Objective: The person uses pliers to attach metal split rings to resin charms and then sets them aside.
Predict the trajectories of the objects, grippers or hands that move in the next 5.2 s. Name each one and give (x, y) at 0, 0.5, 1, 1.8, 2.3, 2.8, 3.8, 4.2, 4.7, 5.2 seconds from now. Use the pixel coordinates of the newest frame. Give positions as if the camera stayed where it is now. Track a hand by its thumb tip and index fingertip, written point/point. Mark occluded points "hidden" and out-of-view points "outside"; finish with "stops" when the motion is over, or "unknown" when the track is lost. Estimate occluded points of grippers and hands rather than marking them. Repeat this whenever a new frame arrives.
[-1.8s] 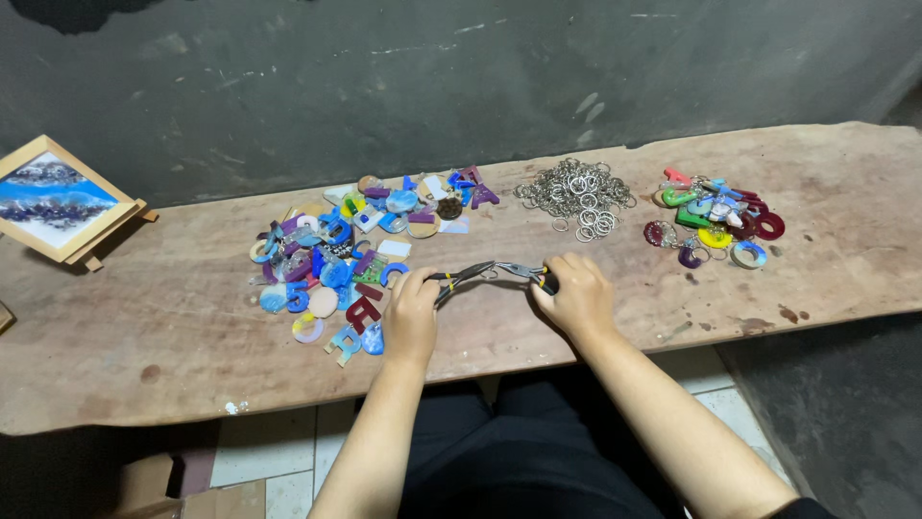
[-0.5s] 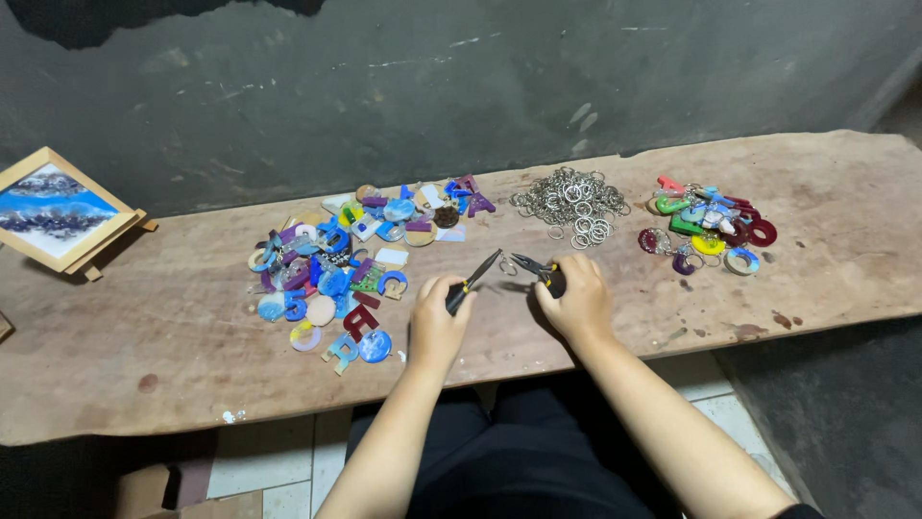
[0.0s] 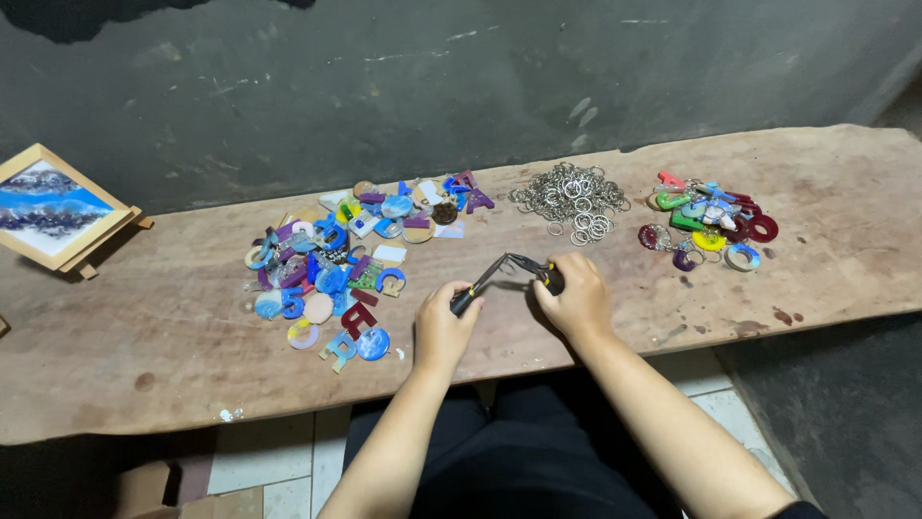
black pliers with yellow trim: (474, 288) (473, 290) (473, 288) (459, 286) (453, 282) (451, 282) (463, 290) (467, 297) stops
metal key ring with chain: (509, 265) (496, 263) (507, 268) (502, 268) (492, 270) (496, 275) (492, 272) (496, 278) stops
left hand: (481, 302)/(469, 287) (478, 301)/(469, 289) (469, 301)/(466, 288) (448, 299)/(455, 286) (435, 293)/(445, 277) (436, 292)/(442, 277) (453, 304)/(456, 293) (459, 311)/(461, 301) (456, 307)/(459, 297) (462, 309)/(465, 303)

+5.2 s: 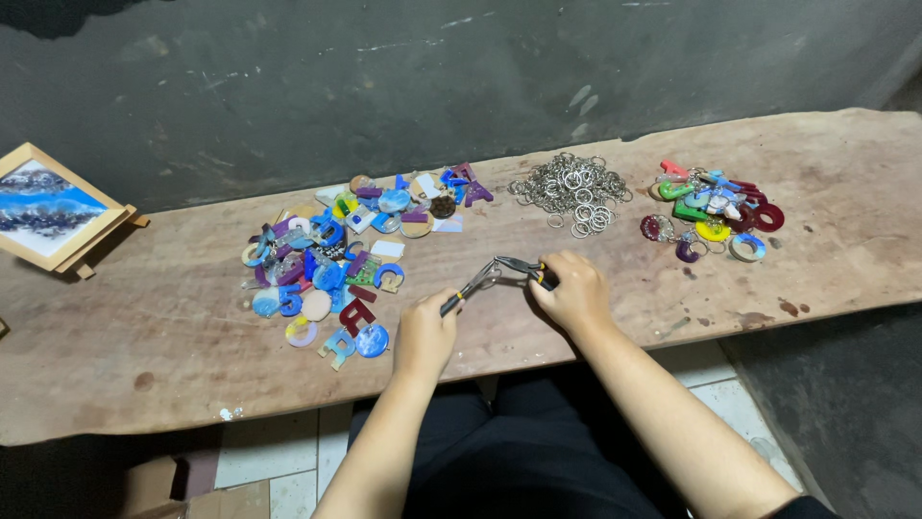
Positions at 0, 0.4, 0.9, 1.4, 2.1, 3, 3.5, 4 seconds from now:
black pliers with yellow trim: (461, 294) (459, 289) (455, 287) (448, 276) (464, 288) stops
left hand: (460, 304)/(463, 298) (457, 301)/(460, 293) (453, 301)/(455, 300) (451, 288)/(448, 290) (450, 303)/(450, 285) stops

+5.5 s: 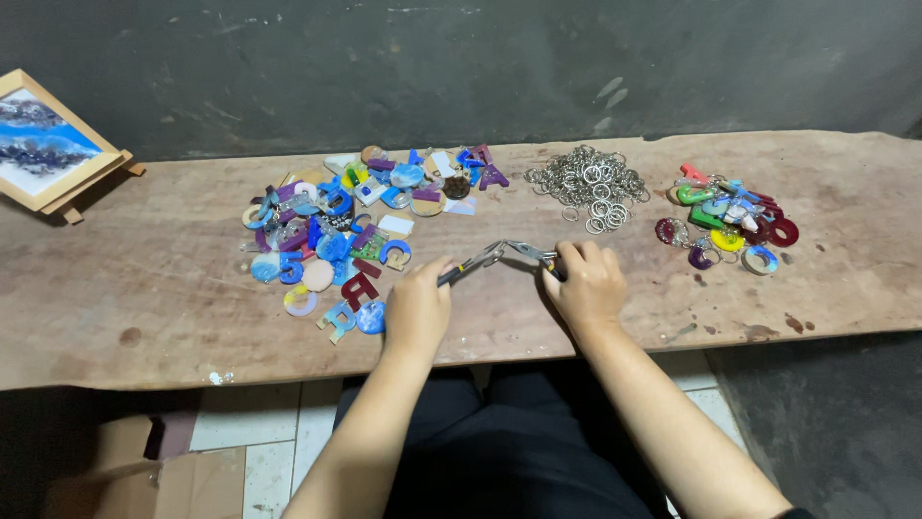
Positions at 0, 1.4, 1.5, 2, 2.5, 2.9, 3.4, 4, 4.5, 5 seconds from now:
black pliers with yellow trim: (547, 259) (553, 261) (553, 261) (553, 261) (551, 261) (554, 261) (555, 262) (550, 263) (544, 274) (537, 279)
metal key ring with chain: (494, 255) (515, 251) (514, 253) (515, 251) (508, 254) (510, 255) (512, 256) (505, 258) (498, 277) (487, 287)
pale pink round resin charm: (318, 274) (318, 274) (318, 274) (318, 274) (318, 274) (318, 269) (317, 263) (367, 247) (464, 263) (470, 266)
left hand: (448, 269)/(450, 261) (451, 282)/(458, 289) (450, 285)/(459, 288) (477, 305)/(483, 296) (474, 306)/(479, 297) (343, 281)/(323, 260) (306, 262)/(289, 242) (367, 243)/(350, 220) (470, 260)/(454, 234) (475, 261)/(461, 241)
right hand: (548, 265)/(560, 252) (551, 270)/(550, 251) (552, 270)/(550, 252) (550, 269)/(549, 252) (545, 269)/(549, 249) (548, 271)/(551, 250) (551, 271)/(552, 252) (547, 272)/(548, 253) (538, 284)/(536, 264) (530, 287)/(531, 267)

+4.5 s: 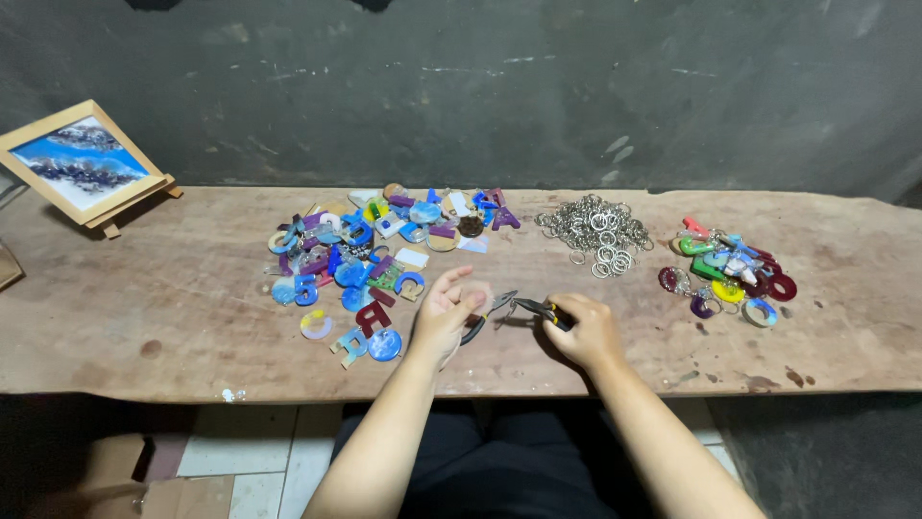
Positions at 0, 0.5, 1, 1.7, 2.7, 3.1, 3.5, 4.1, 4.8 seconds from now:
black pliers with yellow trim: (490, 307) (490, 307) (490, 307) (490, 307) (490, 307) (490, 307) (490, 307) (492, 315) (446, 269)
metal key ring with chain: (507, 313) (496, 322) (493, 325) (494, 325) (493, 325) (501, 314) (503, 312) (510, 307) (515, 302)
pale pink round resin charm: (475, 297) (481, 300) (481, 303) (482, 303) (478, 300) (472, 295) (456, 282) stops
left hand: (482, 294)/(468, 269) (487, 295)/(475, 276) (488, 296)/(479, 283) (487, 295)/(486, 280) (491, 299)/(495, 286) (480, 292)/(480, 280) (456, 276)/(457, 272) (487, 340)/(482, 325) (446, 277)/(438, 284)

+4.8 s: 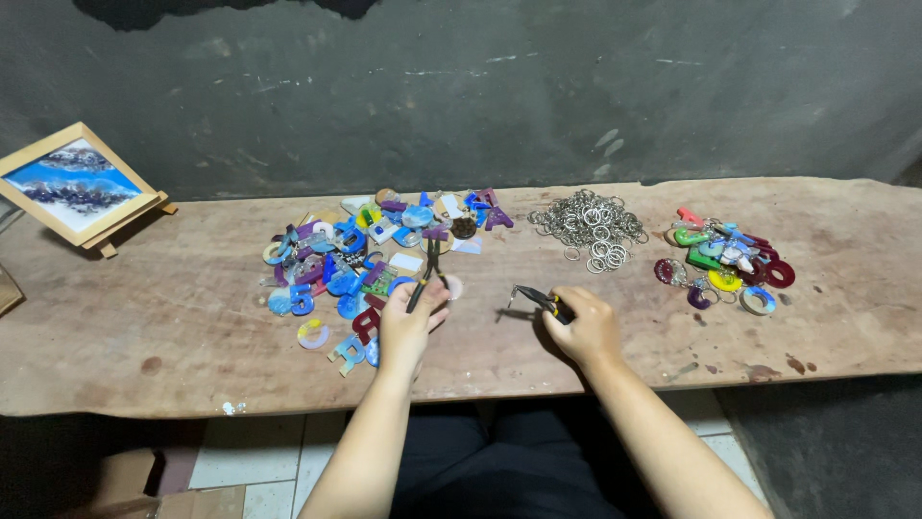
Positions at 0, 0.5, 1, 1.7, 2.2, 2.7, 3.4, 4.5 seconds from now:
black pliers with yellow trim: (431, 274) (410, 280) (406, 289) (460, 310) (460, 309) (457, 311) (457, 313) (460, 318)
left hand: (438, 280)/(431, 288) (408, 286)/(415, 286) (408, 293)/(420, 314) (466, 324)/(454, 329) (456, 324)/(455, 330) (456, 324)/(453, 332) (458, 327)/(450, 336) (466, 330)/(447, 343)

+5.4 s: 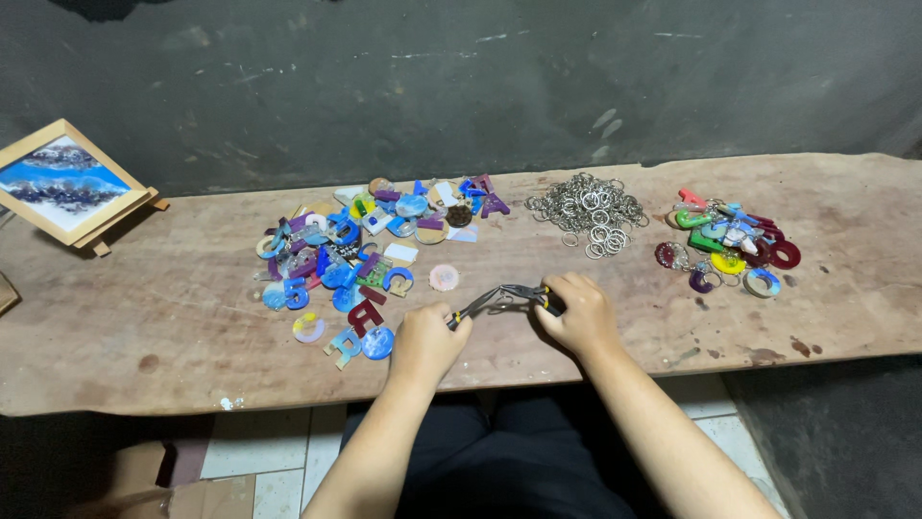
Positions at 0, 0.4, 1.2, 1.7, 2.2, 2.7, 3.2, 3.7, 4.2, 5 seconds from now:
black pliers with yellow trim: (461, 314) (459, 317) (456, 313) (460, 309) (464, 310) (456, 295) (471, 308) stops
pale pink round resin charm: (444, 277) (444, 277) (444, 277) (444, 277) (444, 277) (444, 277) (446, 275) (464, 278) (483, 284) (481, 282)
left hand: (470, 321)/(446, 336) (474, 321)/(447, 340) (466, 325)/(452, 338) (470, 319)/(454, 336) (470, 318)/(452, 330) (454, 304)/(450, 311) (453, 287)/(432, 269) (475, 294)/(454, 256) (491, 301)/(471, 264) (482, 301)/(473, 271)

